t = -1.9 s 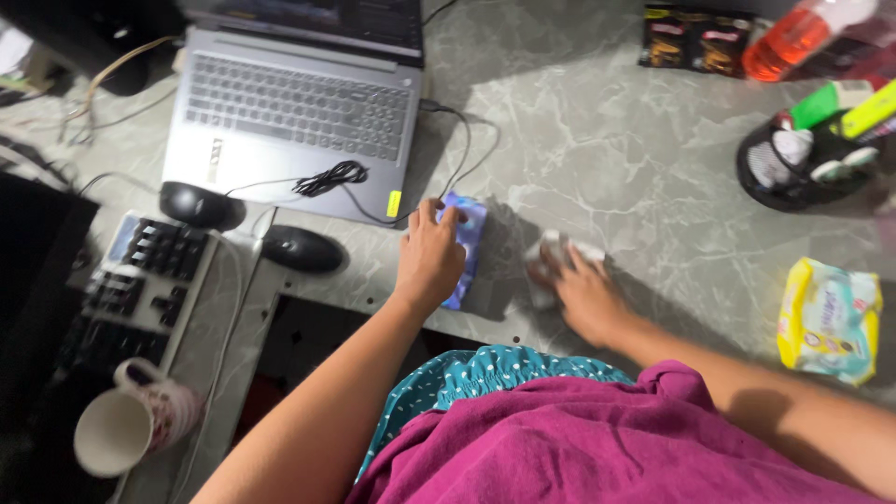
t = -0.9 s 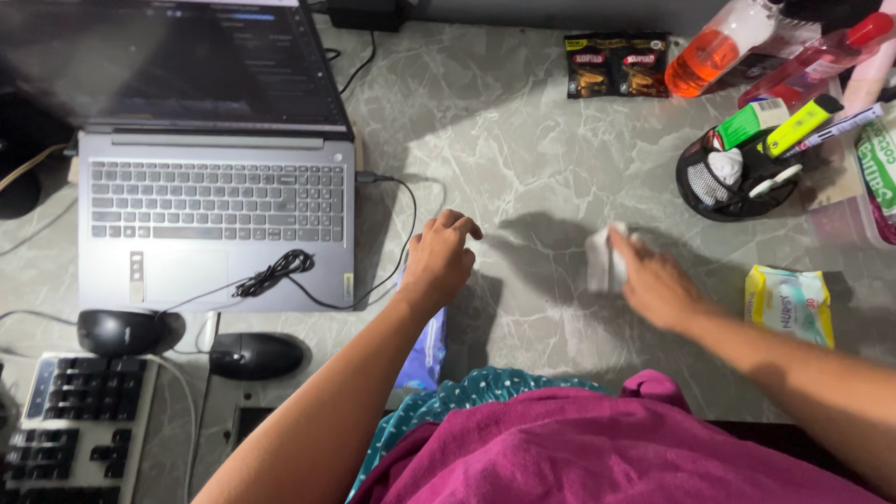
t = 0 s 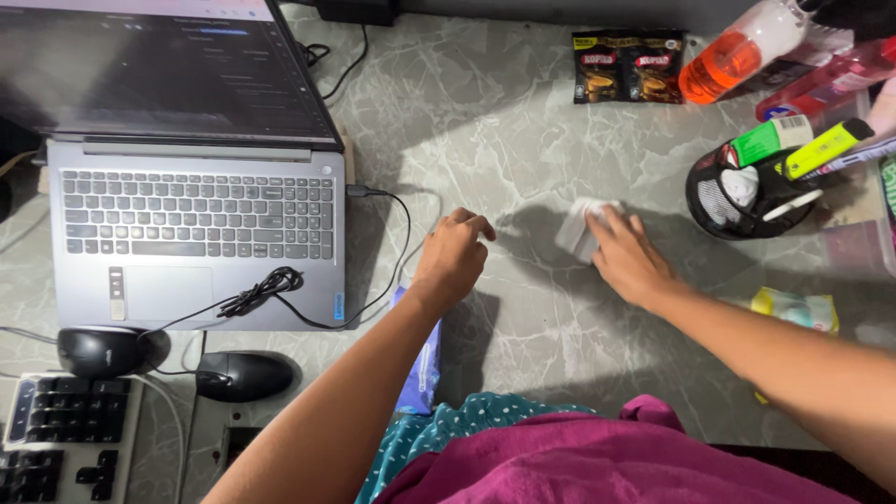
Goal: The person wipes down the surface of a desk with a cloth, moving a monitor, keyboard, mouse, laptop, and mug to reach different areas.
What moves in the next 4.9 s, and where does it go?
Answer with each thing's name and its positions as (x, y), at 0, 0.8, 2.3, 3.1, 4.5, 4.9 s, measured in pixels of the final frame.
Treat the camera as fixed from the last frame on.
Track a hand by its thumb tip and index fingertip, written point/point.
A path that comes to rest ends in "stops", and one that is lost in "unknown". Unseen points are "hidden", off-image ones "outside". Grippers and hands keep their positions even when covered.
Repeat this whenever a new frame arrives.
white wipe cloth: (588, 228) (576, 233) (581, 155) (530, 192) (555, 169) (476, 232)
left hand: (476, 248)/(489, 239) (473, 253)/(479, 236) (453, 251)/(464, 235) (447, 258)/(451, 238) (437, 259)/(443, 232) (443, 258)/(443, 226)
right hand: (602, 260)/(586, 221) (571, 253)/(567, 229) (590, 182)/(580, 146) (522, 211)/(516, 186) (560, 188)/(549, 163) (489, 258)/(461, 234)

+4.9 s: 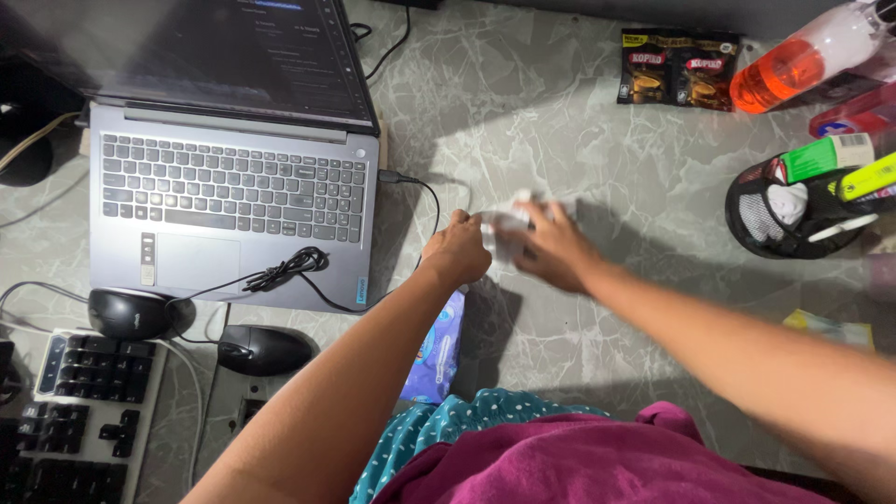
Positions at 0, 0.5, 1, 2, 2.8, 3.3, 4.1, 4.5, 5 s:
white wipe cloth: (510, 228) (619, 208) (550, 264) (552, 234) (692, 335) (664, 402) (695, 276) (696, 254) (694, 252)
black Kopiko coffee sachet pair: (678, 69) (678, 69) (678, 69) (678, 69) (678, 69) (678, 69) (678, 69) (713, 34) (693, 53)
left hand: (476, 253)/(477, 220) (478, 255)/(480, 229) (462, 262)/(472, 248) (388, 279)/(402, 266) (493, 307)/(504, 295) (578, 330)/(585, 315) (629, 179)/(626, 155) (654, 97)/(665, 72) (657, 81)/(650, 81)
right hand: (521, 256)/(494, 229) (627, 235)/(617, 197) (565, 293)/(532, 264) (539, 265)/(542, 225) (673, 365)/(696, 331) (678, 416)/(655, 386) (704, 306)/(688, 267) (707, 278)/(691, 247) (706, 276)/(692, 245)

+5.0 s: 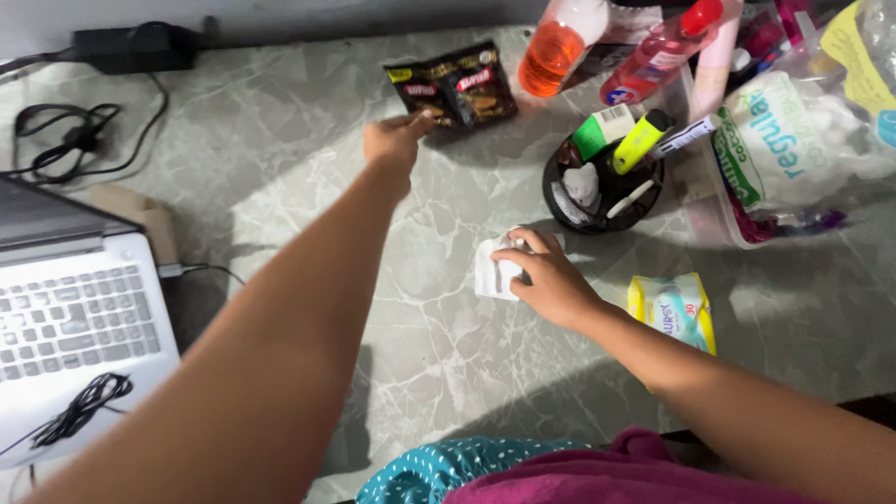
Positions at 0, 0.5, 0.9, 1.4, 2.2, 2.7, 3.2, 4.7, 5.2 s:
white wipe cloth: (500, 266) (501, 287) (490, 321) (481, 318) (466, 334) (382, 286) (394, 263) (435, 262) (507, 357)
black Kopiko coffee sachet pair: (452, 88) (340, 261) (209, 276) (207, 358) (193, 383) stops
left hand: (426, 120)/(425, 120) (298, 278)/(301, 271) (124, 349)/(116, 342) (162, 440)/(166, 429) (247, 355)/(263, 343) (268, 302)/(280, 290) (250, 271)/(263, 262) (318, 308)/(329, 296) (380, 333)/(389, 321)
right hand: (516, 285)/(496, 260) (514, 319)/(496, 276) (497, 359)/(484, 311) (476, 347)/(479, 306) (452, 362)/(458, 328) (378, 317)/(374, 287) (380, 292)/(377, 273) (429, 288)/(416, 257) (508, 377)/(501, 355)

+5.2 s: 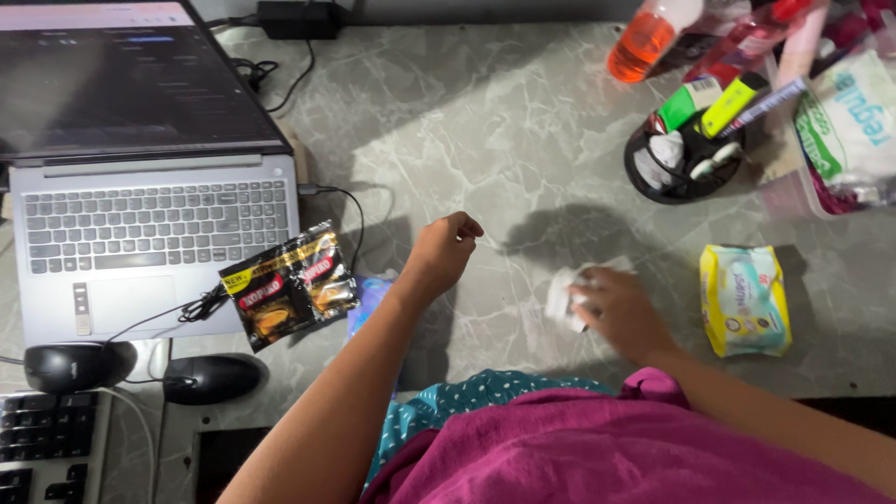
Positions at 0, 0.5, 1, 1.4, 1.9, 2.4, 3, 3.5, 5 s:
white wipe cloth: (578, 291) (577, 250) (575, 171) (532, 203) (519, 211) (434, 133) (419, 103) (406, 42) (405, 42)
left hand: (468, 241)/(476, 233) (502, 274)/(509, 264) (493, 269)/(498, 259) (439, 254)/(445, 244) (395, 239)/(407, 230) (347, 206)/(359, 198) (310, 182)/(323, 176) (276, 147)/(290, 144) (297, 128)/(312, 125)
right hand: (578, 309)/(572, 290) (567, 290)/(568, 250) (570, 207)/(579, 172) (554, 194)/(558, 188) (516, 210)/(529, 198) (469, 138)/(469, 148) (401, 142)/(422, 110) (386, 69)/(404, 53) (392, 78)/(393, 42)

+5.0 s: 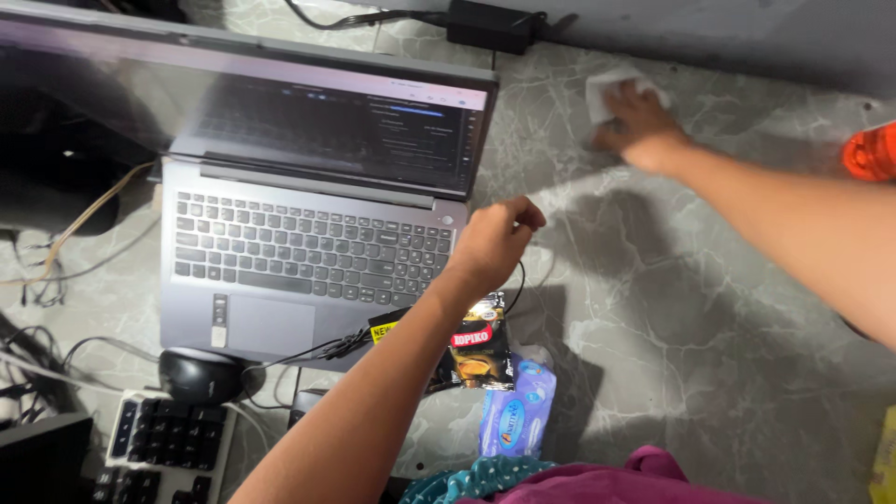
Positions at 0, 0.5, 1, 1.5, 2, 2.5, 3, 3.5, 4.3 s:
white wipe cloth: (620, 97) (611, 89) (694, 106) (618, 138) (569, 154) (683, 244) (649, 424) (727, 435) outside
left hand: (523, 227)/(535, 221) (526, 229)/(536, 223) (533, 231)/(546, 224) (536, 235)/(548, 229) (542, 249)/(553, 241) (570, 316)/(589, 306) (618, 406)/(614, 379) (649, 448)/(633, 400) (653, 466)/(654, 416)
right hand: (592, 137)/(600, 90) (584, 132)/(591, 85) (653, 131)/(672, 100) (598, 194)/(598, 167) (555, 211)/(553, 189) (657, 283)/(659, 244) (667, 486)/(637, 449) (738, 497)/(714, 454) outside

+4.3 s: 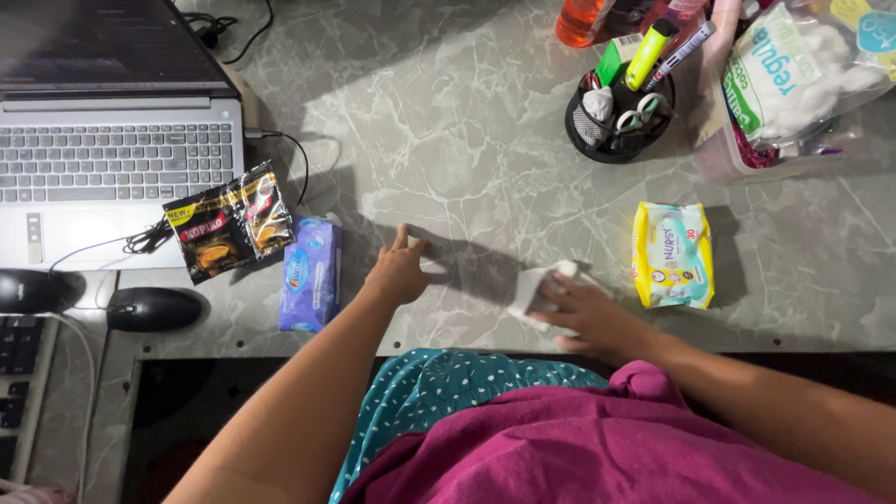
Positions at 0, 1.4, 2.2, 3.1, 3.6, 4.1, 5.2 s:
white wipe cloth: (552, 294) (466, 271) (490, 285) stops
yellow wet wipes pack: (672, 255) (672, 255) (653, 248) (367, 210) (356, 205) stops
black mesh pen holder with stationery: (619, 116) (619, 116) (619, 116) (619, 116) (619, 116) (621, 109) (387, 111)
left hand: (428, 279)/(429, 242) (331, 256)/(343, 249) (439, 244)/(450, 233) (311, 305)/(319, 259) (332, 267)/(329, 227) (372, 229)/(372, 197) (362, 248)/(375, 225)
right hand: (560, 341)/(529, 310) (446, 318)/(436, 276) (642, 266)/(646, 270) (397, 242)/(395, 230) (515, 184)/(516, 189) (598, 109)/(578, 139) (398, 121)/(390, 126)

